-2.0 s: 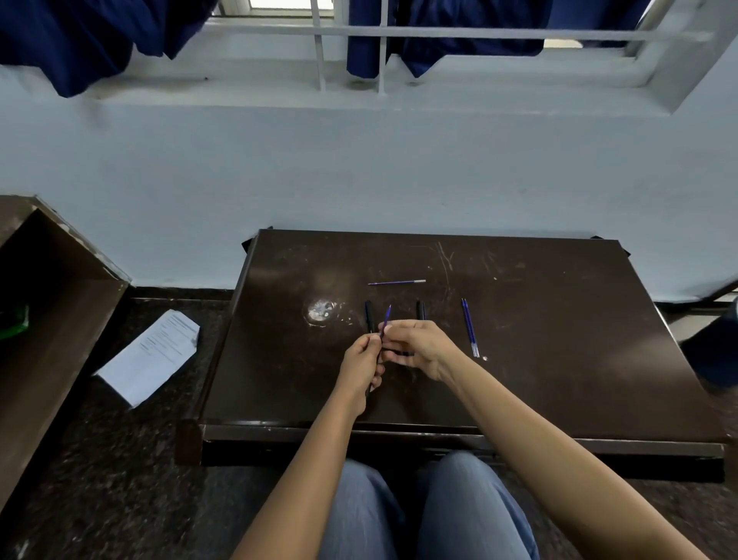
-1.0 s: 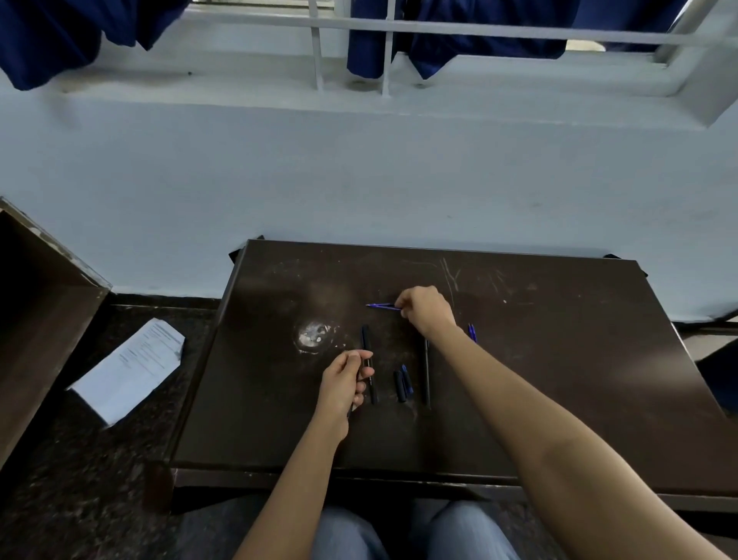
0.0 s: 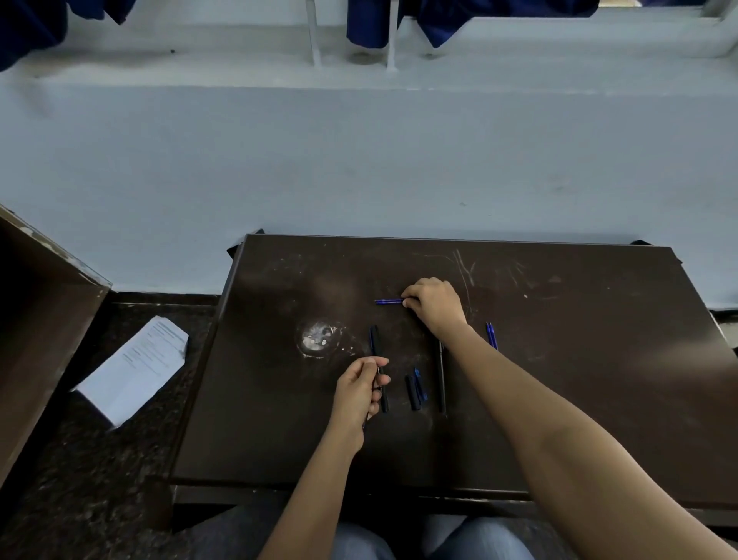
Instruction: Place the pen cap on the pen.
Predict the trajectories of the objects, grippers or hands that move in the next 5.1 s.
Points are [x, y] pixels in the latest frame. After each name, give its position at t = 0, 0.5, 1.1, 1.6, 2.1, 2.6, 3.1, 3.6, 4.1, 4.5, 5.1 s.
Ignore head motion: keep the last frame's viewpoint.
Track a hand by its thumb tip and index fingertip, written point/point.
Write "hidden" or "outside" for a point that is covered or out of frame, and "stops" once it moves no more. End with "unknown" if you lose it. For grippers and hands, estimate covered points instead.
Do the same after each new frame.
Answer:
black pen barrel: [371, 395] [371, 396] [383, 409] [383, 418] [376, 409] [374, 407] [365, 403] [363, 412] [378, 433] [387, 456] [385, 518]
blue-tipped pen grip section: [421, 384] [421, 384] [421, 384] [421, 384] [421, 384] [420, 379] [420, 374] [425, 350] [433, 354] [436, 366] [430, 411]
blue ink refill: [490, 337] [490, 337] [490, 337] [494, 356] [439, 334] [394, 352] [373, 359] [377, 365] [393, 370] [405, 375] hidden
left hand: [372, 362]/[388, 361] [374, 363]/[390, 362] [391, 373]/[408, 373] [393, 379]/[412, 385] [389, 389]/[407, 393] [381, 388]/[396, 384] [368, 387]/[383, 384] [366, 394]/[380, 380] [382, 415]/[405, 397] [391, 436]/[416, 418] [407, 470]/[438, 481]
right hand: [406, 298]/[404, 295] [409, 298]/[407, 289] [487, 348]/[505, 354] [496, 364]/[511, 367] [444, 342]/[437, 357] [398, 387]/[387, 381] [424, 381]/[428, 378] [422, 353]/[423, 357] [432, 363]/[435, 369] [440, 380]/[438, 383] [426, 428]/[412, 429]

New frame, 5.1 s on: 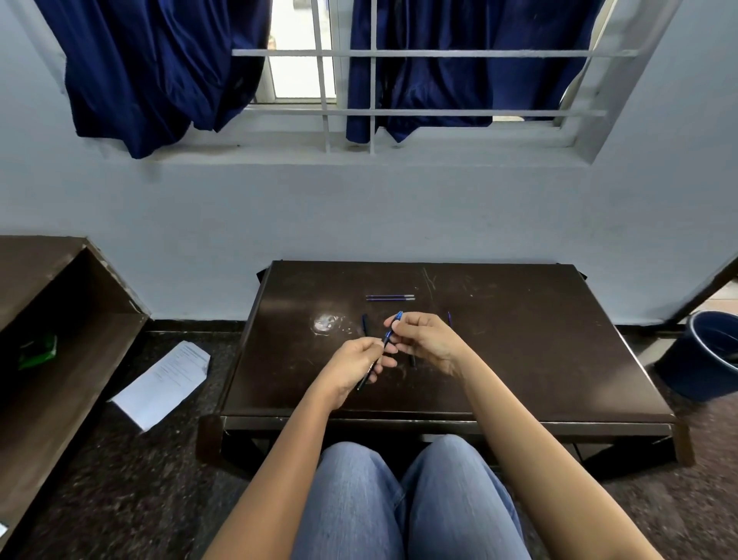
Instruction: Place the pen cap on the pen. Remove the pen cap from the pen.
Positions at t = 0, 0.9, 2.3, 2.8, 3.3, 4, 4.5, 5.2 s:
black pen barrel: [369, 371] [387, 375] [388, 382] [390, 388] [389, 386] [394, 384] [390, 386] [388, 381]
blue-tipped pen grip section: [394, 324] [411, 340] [407, 352] [410, 352] [407, 353] [410, 346] [410, 341] [400, 335]
left hand: [380, 343]/[397, 350] [386, 360]/[406, 371] [399, 375]/[406, 379] [405, 369]/[411, 382] [403, 373]/[412, 381] [402, 368]/[417, 380] [401, 358]/[408, 375] [397, 350]/[398, 364]
right hand: [390, 324]/[383, 325] [407, 342]/[404, 348] [398, 353]/[409, 371] [403, 353]/[408, 370] [405, 346]/[394, 353] [412, 351]/[400, 342] [412, 342]/[402, 335] [393, 333]/[388, 332]

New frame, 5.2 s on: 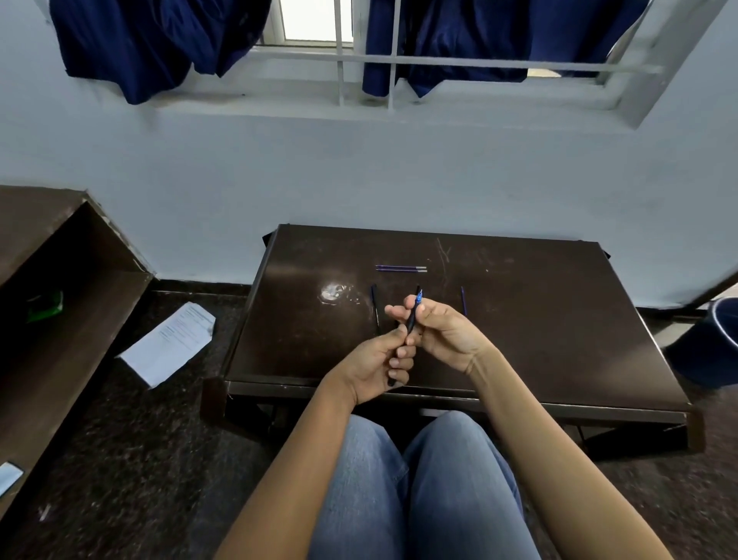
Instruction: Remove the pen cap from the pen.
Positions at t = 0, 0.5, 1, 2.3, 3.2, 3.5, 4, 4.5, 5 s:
black pen barrel: [399, 358] [380, 346] [374, 336] [377, 331] [397, 336] [405, 313] [413, 297] [415, 296] [414, 307]
dark pen cap: hidden hidden [400, 325] [387, 306] [408, 322] [409, 299] [411, 291] stops
blue-tipped pen grip section: [414, 311] [392, 321] [381, 321] hidden hidden hidden hidden hidden hidden
left hand: [410, 326]/[411, 341] [382, 337]/[391, 351] [374, 334]/[386, 345] [379, 324]/[395, 336] [403, 335]/[399, 337] [404, 313]/[403, 320] [411, 306]/[402, 305] [411, 303]/[402, 302] [379, 324]/[372, 320]
right hand: [407, 309]/[401, 307] [396, 326]/[390, 321] [401, 333]/[398, 318] [382, 313]/[389, 298] [405, 315]/[418, 308] [430, 318]/[440, 310] [424, 329]/[425, 313] [426, 326]/[429, 312] [421, 320]/[423, 317]

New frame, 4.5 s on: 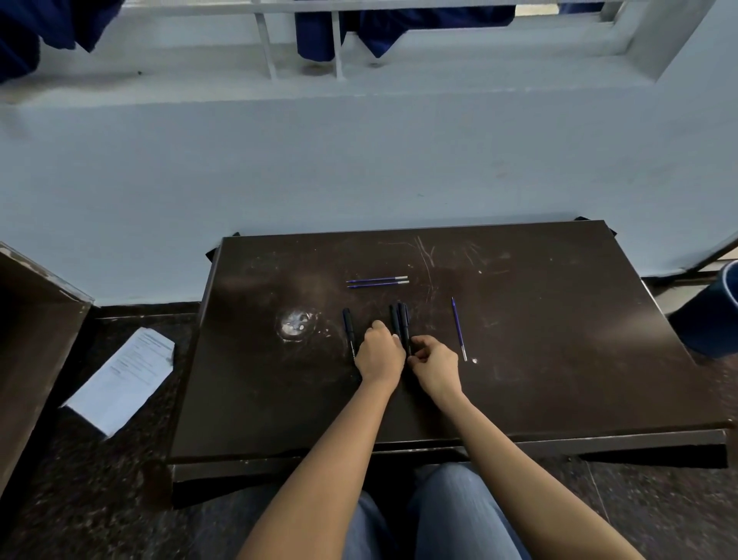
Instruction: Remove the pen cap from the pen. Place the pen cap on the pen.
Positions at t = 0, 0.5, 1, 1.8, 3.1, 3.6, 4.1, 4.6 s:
black pen barrel: [397, 335] [401, 363] stops
black pen barrel: [352, 343] [351, 350] [380, 408] [359, 395] [357, 389] [363, 377] [362, 395] [365, 374]
dark pen cap: [347, 320] [346, 325] [387, 359] [383, 346] [389, 369] stops
blue-tipped pen grip section: hidden hidden hidden [364, 370] [366, 341] [376, 347] stops
left hand: [393, 334]/[382, 331] [355, 367]/[347, 361] [380, 389]/[389, 394] [361, 378]/[377, 392] [360, 354]/[367, 375] [359, 370]/[373, 386] [368, 362]/[373, 391] [362, 370]/[363, 359]
right hand: [414, 359]/[416, 338] [408, 358]/[409, 350] [384, 354]/[385, 350] [385, 346]/[376, 351] [358, 339]/[350, 343] [365, 350]/[355, 350] [369, 346]/[359, 351] [365, 351]/[356, 351]

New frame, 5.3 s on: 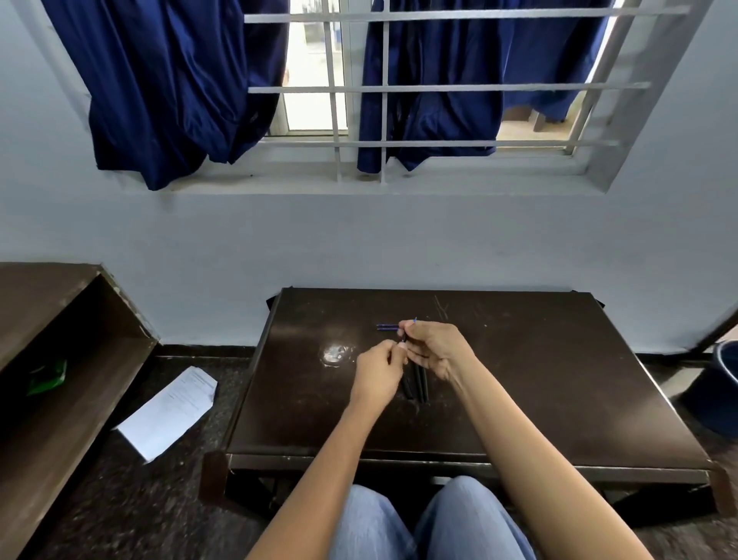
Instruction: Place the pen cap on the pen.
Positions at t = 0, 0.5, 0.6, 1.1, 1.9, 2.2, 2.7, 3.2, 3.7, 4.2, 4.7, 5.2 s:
black pen barrel: [393, 365] [394, 367] [394, 368] [395, 376] [393, 378] [391, 380] [390, 383] [385, 384] [384, 386] [382, 387] [385, 380] [385, 375]
blue-tipped pen grip section: [408, 331] [411, 335] [409, 333] [408, 331] [404, 343] [403, 345] [403, 348] [396, 347] [410, 335] [406, 368] stops
blue ink refill: hidden hidden hidden hidden hidden hidden hidden hidden [394, 351] [389, 354] [392, 345] [394, 316]
left hand: [400, 344]/[404, 365] [402, 347]/[407, 373] [401, 345]/[407, 368] [399, 340]/[417, 357] [397, 353]/[409, 360] [394, 357]/[406, 363] [392, 359]/[405, 364] [387, 360]/[396, 362] [385, 366]/[398, 367] [382, 367]/[394, 367] [386, 359]/[396, 361] [383, 357]/[394, 357]
right hand: [403, 326]/[396, 326] [403, 333]/[402, 341] [400, 331]/[399, 339] [401, 332]/[394, 330] [404, 337]/[399, 329] [404, 345]/[399, 334] [400, 353]/[393, 340] [399, 354]/[391, 340] [407, 339]/[409, 330] [405, 370]/[407, 364] [391, 352]/[385, 351] [393, 326]/[389, 322]

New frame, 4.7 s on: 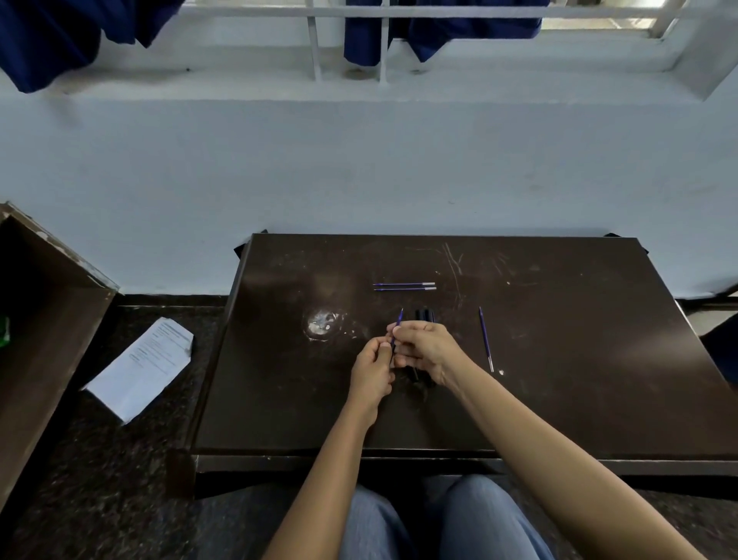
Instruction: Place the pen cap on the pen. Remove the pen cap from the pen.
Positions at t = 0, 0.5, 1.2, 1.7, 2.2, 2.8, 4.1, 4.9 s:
black pen barrel: [387, 368] [386, 358] [372, 358] [371, 357] [374, 363] [381, 383] [366, 378] [378, 396]
blue-tipped pen grip section: [413, 345] [414, 346] [414, 346] [414, 346] [414, 346] [414, 346] [411, 342] [428, 327]
blue ink refill: [397, 327] [399, 284] [400, 294] stops
blue ink refill: [485, 339] [485, 339] [485, 339] [485, 339] [483, 337] [450, 338] [375, 348] [392, 373]
left hand: [388, 342]/[402, 343] [383, 336]/[398, 336] [373, 335]/[388, 335] [370, 335]/[386, 335] [373, 339]/[388, 339] [384, 359]/[403, 364] [361, 357]/[382, 360] [376, 369]/[396, 364]
right hand: [394, 331]/[386, 329] [397, 293]/[391, 286] [413, 289]/[407, 276] [411, 281]/[404, 276] [470, 310]/[490, 309] [441, 328]/[439, 333] [415, 342]/[417, 335] [429, 330]/[430, 315]

